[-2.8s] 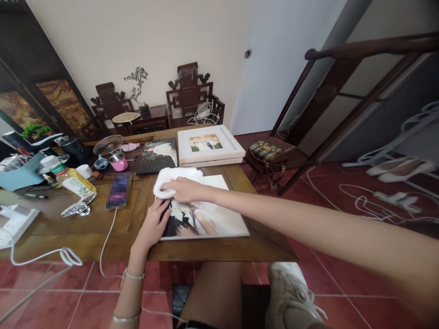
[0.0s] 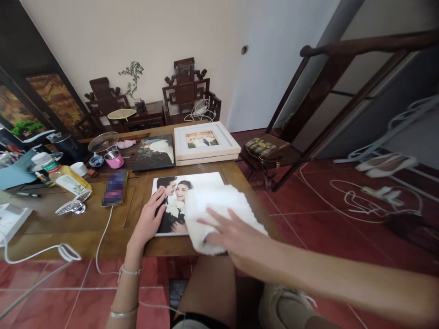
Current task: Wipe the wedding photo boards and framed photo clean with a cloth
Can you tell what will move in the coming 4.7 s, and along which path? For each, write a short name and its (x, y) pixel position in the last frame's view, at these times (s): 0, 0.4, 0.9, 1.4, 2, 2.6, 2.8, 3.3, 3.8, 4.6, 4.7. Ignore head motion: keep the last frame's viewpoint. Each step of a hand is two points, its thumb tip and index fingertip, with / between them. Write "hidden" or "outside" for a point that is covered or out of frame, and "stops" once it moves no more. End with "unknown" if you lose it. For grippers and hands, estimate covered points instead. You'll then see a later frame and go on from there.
white fluffy cloth: (221, 216) (208, 190) (209, 215) (200, 189) (206, 245) (187, 177) (194, 205) (196, 190) (183, 204) (185, 177) (172, 178)
left hand: (165, 205)/(169, 191) (165, 205)/(169, 191) (166, 205)/(170, 191) (166, 205)/(170, 191) (166, 205)/(169, 191) (166, 205)/(170, 191) (165, 206)/(169, 190) (166, 205)/(170, 191) (155, 202)/(161, 185) (169, 206)/(172, 193) (168, 206)/(172, 195)
right hand: (237, 248)/(205, 244) (220, 210)/(197, 208) (217, 237)/(190, 228) (205, 209)/(186, 206) (220, 290)/(185, 280) (187, 198)/(176, 194) (201, 231)/(179, 230) (202, 210)/(184, 206) (187, 233)/(167, 229) (184, 197)/(173, 190) (175, 192)/(160, 190)

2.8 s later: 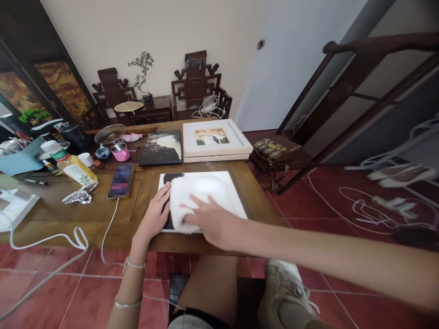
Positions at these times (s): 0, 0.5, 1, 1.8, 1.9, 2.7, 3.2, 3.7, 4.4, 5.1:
white fluffy cloth: (202, 202) (205, 187) (190, 201) (193, 173) (180, 174) (242, 202) (229, 184) (234, 225) (225, 174) (224, 192)
left hand: (172, 201)/(177, 186) (173, 201)/(177, 187) (163, 196)/(169, 180) (176, 202)/(179, 189) stops
right hand: (209, 229)/(185, 227) (210, 208)/(191, 203) (193, 230)/(173, 224) (192, 193)/(180, 186) (182, 188)/(167, 185) (255, 228)/(224, 224) (246, 204)/(219, 200) (245, 263)/(210, 249) (231, 191)/(208, 184) (241, 214)/(215, 212)

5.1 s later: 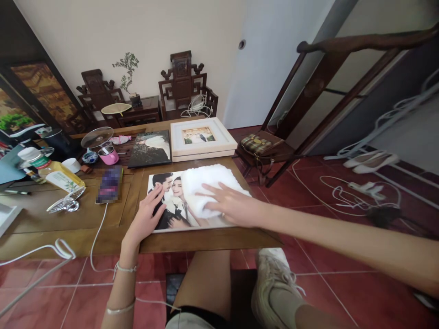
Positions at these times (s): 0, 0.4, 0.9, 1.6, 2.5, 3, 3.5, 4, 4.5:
white fluffy cloth: (211, 189) (208, 185) (202, 208) (200, 219) (192, 190) (193, 190) (186, 183) (196, 203) (178, 187)
left hand: (166, 204)/(168, 188) (165, 203)/(167, 188) (165, 203)/(168, 188) (164, 203)/(168, 188) (165, 202)/(168, 187) (165, 203)/(169, 187) (164, 202)/(168, 187) (164, 202)/(168, 188) (156, 197)/(156, 181)
right hand: (228, 209)/(204, 210) (216, 205)/(192, 202) (214, 231)/(188, 230) (213, 250)/(183, 246) (198, 214)/(177, 209) (198, 212)/(178, 207) (192, 204)/(172, 200) (205, 228)/(182, 226) (185, 210)/(166, 206)

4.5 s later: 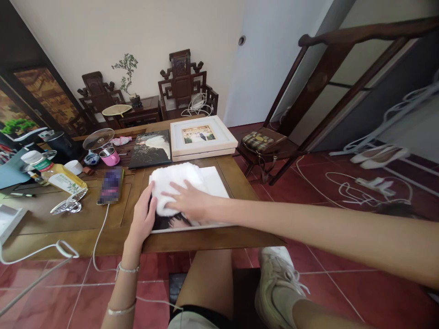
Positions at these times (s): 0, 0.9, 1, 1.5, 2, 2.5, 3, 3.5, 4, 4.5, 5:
white fluffy cloth: (178, 187) (175, 172) (167, 172) (202, 170) (221, 228) (210, 176) (223, 207) (208, 172) (208, 225) (193, 171) (202, 226)
left hand: (156, 198)/(155, 182) (165, 204)/(166, 192) (165, 205)/(167, 193) (165, 205)/(167, 189) stops
right hand: (185, 210)/(166, 207) (172, 189)/(159, 185) (165, 188)/(153, 185) (211, 183)/(189, 180) (232, 267)/(201, 255) (225, 191)/(201, 189) (237, 236)/(208, 232) (220, 188)/(197, 186) (219, 261)/(191, 250) (200, 185)/(181, 185) (212, 265)/(186, 256)

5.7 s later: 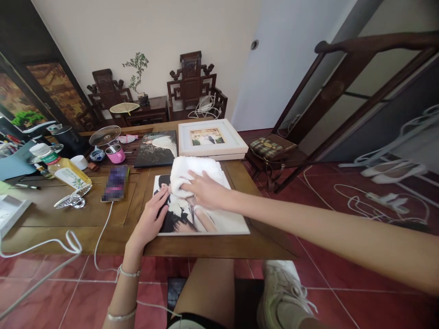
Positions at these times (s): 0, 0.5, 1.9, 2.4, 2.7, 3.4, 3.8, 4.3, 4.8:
white fluffy cloth: (196, 176) (203, 219) (200, 175) (204, 223) (222, 189) (176, 172) (223, 172) (229, 213) (227, 171)
right hand: (195, 196)/(181, 191) (211, 252)/(183, 245) (193, 195)/(182, 189) (214, 252)/(187, 249) (235, 209)/(209, 207) (179, 183)/(163, 184) (238, 185)/(213, 183) (250, 242)/(217, 238) (241, 188)/(216, 184)

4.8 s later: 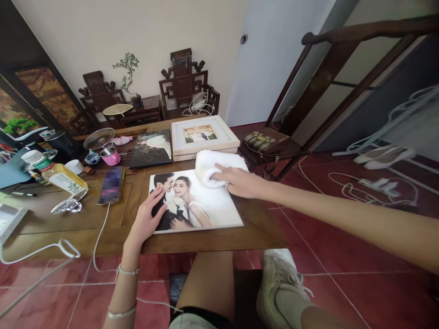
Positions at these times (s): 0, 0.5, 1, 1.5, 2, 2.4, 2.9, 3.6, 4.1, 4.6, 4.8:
white fluffy cloth: (219, 167) (231, 213) (216, 172) (214, 221) (208, 178) (204, 216) (202, 174) (187, 183) (193, 213) (195, 177) (184, 177)
left hand: (167, 205)/(169, 190) (167, 205)/(169, 190) (167, 205)/(169, 191) (167, 205)/(169, 190) (167, 205)/(168, 191) (167, 205)/(168, 190) (166, 205)/(166, 189) (161, 203)/(164, 187) (159, 202)/(164, 187) (158, 202)/(164, 188) (157, 200)/(161, 185)
right hand: (233, 183)/(210, 180) (246, 237)/(229, 243) (222, 189)/(201, 183) (227, 251)/(197, 246) (211, 197)/(191, 191) (212, 246)/(185, 240) (202, 194)/(185, 187) (194, 202)/(175, 199) (188, 251)/(171, 237) (191, 200)/(177, 190) (181, 200)/(166, 191)

